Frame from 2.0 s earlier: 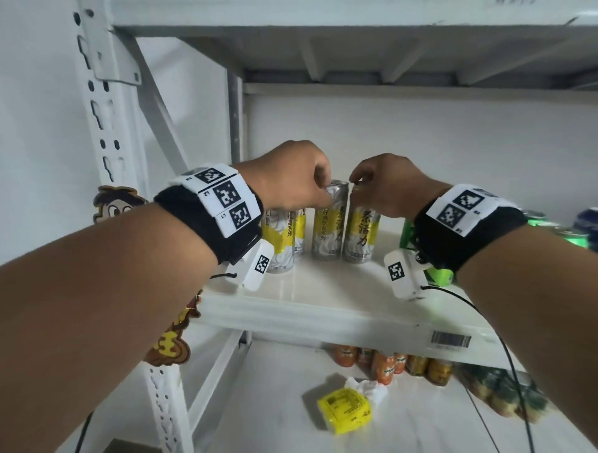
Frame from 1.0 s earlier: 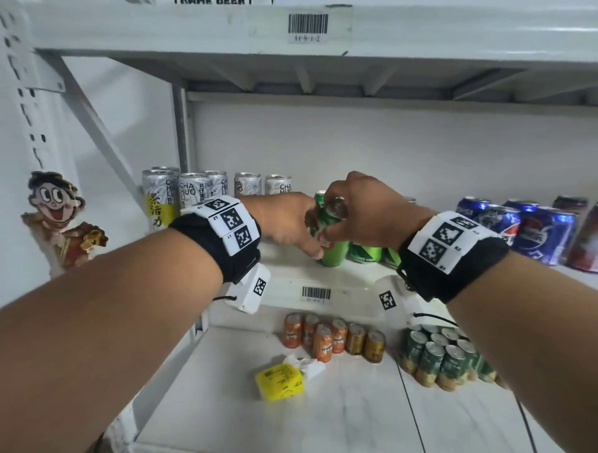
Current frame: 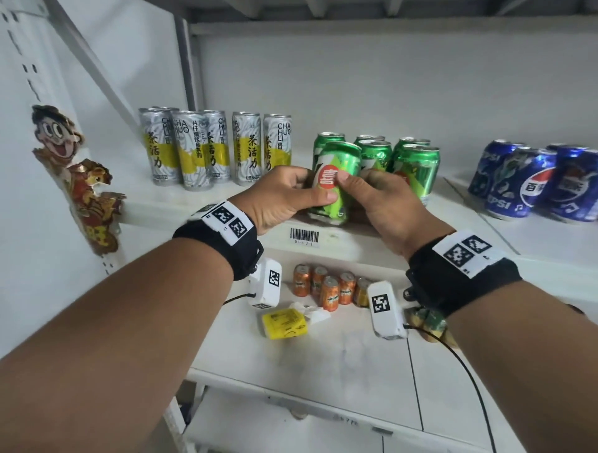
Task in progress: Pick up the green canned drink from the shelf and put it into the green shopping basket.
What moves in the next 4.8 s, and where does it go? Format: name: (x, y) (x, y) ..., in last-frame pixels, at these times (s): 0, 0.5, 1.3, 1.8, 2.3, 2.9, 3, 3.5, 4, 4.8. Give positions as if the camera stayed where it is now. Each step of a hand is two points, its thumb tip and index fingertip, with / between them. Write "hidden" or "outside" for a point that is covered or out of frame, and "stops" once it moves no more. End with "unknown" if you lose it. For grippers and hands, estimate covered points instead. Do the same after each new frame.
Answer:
left hand: (334, 197)/(331, 188) (337, 182)/(329, 193) (333, 219)/(332, 170) (337, 215)/(335, 178) (339, 221)/(334, 186) (342, 220)/(332, 184) (342, 218)/(333, 184) (339, 217)/(331, 184) (333, 203)/(331, 191) (333, 215)/(333, 183)
right hand: (340, 173)/(335, 184) (331, 198)/(330, 186) (334, 202)/(341, 171) (339, 172)/(342, 168) (335, 177)/(334, 176) (323, 184)/(330, 176) (326, 184)/(329, 176) (323, 188)/(329, 178) (341, 173)/(336, 181) (344, 185)/(345, 171)

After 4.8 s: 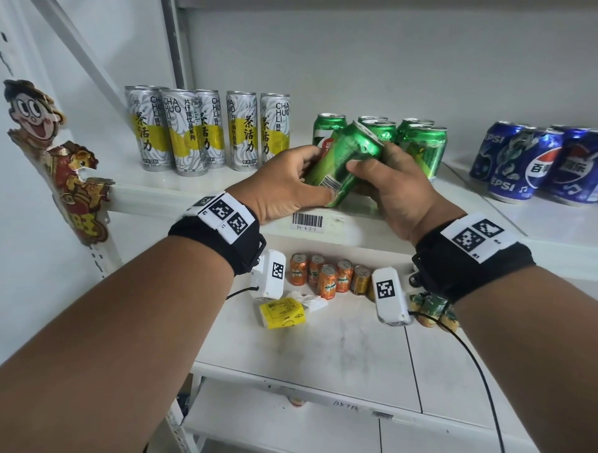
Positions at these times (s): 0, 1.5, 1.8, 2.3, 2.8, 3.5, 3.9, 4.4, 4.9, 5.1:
green 7UP can: (343, 163) (301, 139) (264, 140) (250, 151) stops
green 7UP can: (328, 134) (328, 134) (328, 134) (314, 143) (305, 140) (379, 171) (381, 174) (382, 168) (388, 165) (388, 176)
left hand: (338, 199)/(336, 165) (311, 144)/(307, 102) (273, 137)/(281, 113) (266, 133)/(261, 124) (294, 129)/(293, 98) (388, 184)/(383, 166) (376, 196)/(371, 174) (374, 202)/(368, 164) (374, 208)/(377, 158) (371, 212)/(376, 162)
right hand: (349, 167)/(349, 153) (288, 116)/(305, 91) (302, 87)/(298, 85) (310, 128)/(318, 113) (302, 119)/(311, 107) (368, 148)/(395, 135) (380, 157)/(380, 167) (389, 176)/(388, 164) (385, 184)/(391, 163) (397, 173)/(395, 165)

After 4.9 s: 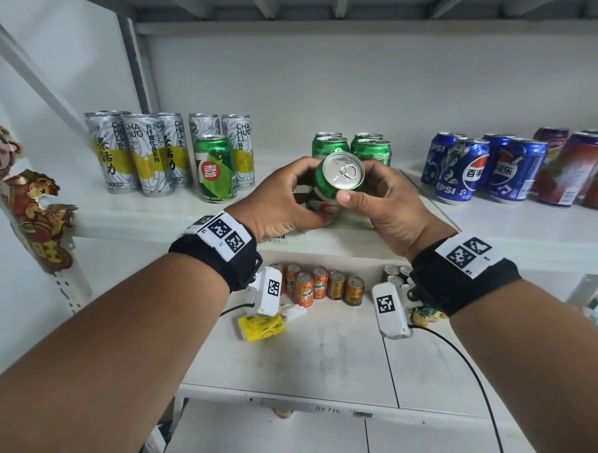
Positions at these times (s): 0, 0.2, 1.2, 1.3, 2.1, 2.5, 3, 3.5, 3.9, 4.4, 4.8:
green 7UP can: (336, 179) (337, 189) (347, 182) (345, 182) (334, 184) (337, 182) (333, 185) (334, 187) (330, 186) (299, 174) (258, 165)
left hand: (331, 218)/(331, 172) (329, 221)/(331, 175) (339, 218)/(333, 188) (341, 222)/(336, 188) (333, 216)/(326, 183) (341, 216)/(331, 181) (344, 217)/(337, 186) (341, 215)/(332, 184) (340, 215)/(331, 183) (304, 202)/(296, 174) (226, 146)/(222, 117)
right hand: (336, 196)/(343, 176) (343, 186)/(345, 178) (344, 168)/(335, 173) (343, 166)/(333, 173) (341, 181)/(337, 174) (335, 187)/(338, 172) (339, 185)/(337, 173) (338, 179)/(343, 178) (325, 185)/(333, 174) (283, 155)/(300, 130) (237, 143)/(253, 132)

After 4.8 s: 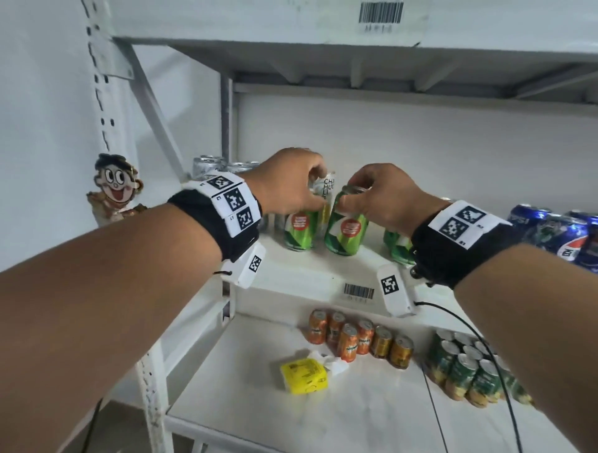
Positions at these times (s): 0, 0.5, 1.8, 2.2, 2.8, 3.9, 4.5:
green 7UP can: (348, 221) (326, 220) (340, 223) stops
left hand: (324, 202)/(321, 176) (305, 203)/(297, 190) (425, 273)/(418, 253) (432, 271)/(423, 250) (428, 257)/(405, 243) (416, 280)/(409, 234) (430, 263)/(409, 243)
right hand: (335, 201)/(348, 192) (316, 207)/(323, 193) (412, 236)/(414, 211) (417, 239)/(426, 224) (433, 234)/(414, 245) (421, 276)/(424, 238) (433, 238)/(420, 240)

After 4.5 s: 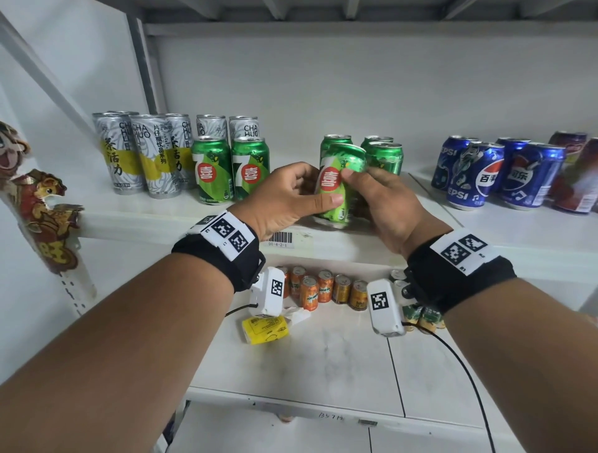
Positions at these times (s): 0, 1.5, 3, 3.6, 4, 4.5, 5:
green 7UP can: (338, 184) (333, 181) (333, 187) (335, 184) (333, 187) (326, 185) (296, 174)
left hand: (339, 198)/(328, 183) (344, 212)/(329, 176) (342, 217)/(334, 184) (335, 200)/(327, 181) (347, 209)/(331, 181) (333, 208)/(320, 184) (266, 154)/(268, 137)
right hand: (344, 173)/(335, 177) (332, 189)/(348, 174) (329, 188)/(335, 175) (336, 178)/(341, 177) (324, 181)/(327, 185) (315, 177)/(338, 152) (282, 158)/(287, 137)

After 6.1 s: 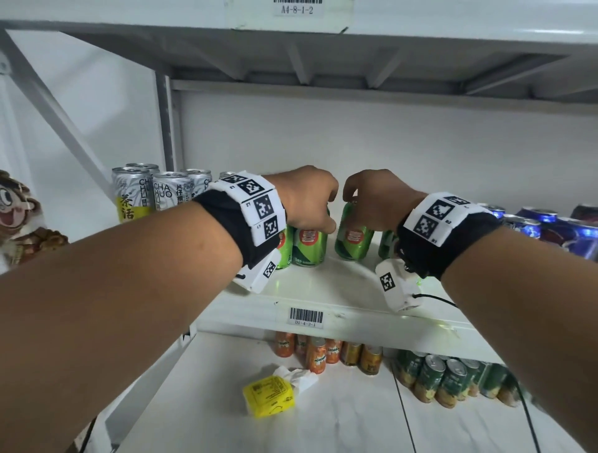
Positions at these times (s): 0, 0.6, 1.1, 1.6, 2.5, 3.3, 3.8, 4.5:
green 7UP can: (355, 231) (392, 274) (395, 275) (396, 270) (405, 276) (417, 275) (410, 270) (401, 277)
left hand: (334, 222)/(329, 198) (394, 295)/(378, 261) (394, 293)/(379, 255) (395, 279)/(379, 255) (402, 305)/(380, 257) (397, 304)/(381, 260) (406, 303)/(387, 262) (407, 302)/(392, 261)
right hand: (346, 218)/(348, 199) (366, 244)/(371, 223) (380, 264)/(388, 253) (396, 263)/(392, 260) (395, 269)/(388, 254) (400, 276)/(395, 245) (401, 272)/(396, 247) (396, 264)/(393, 253)

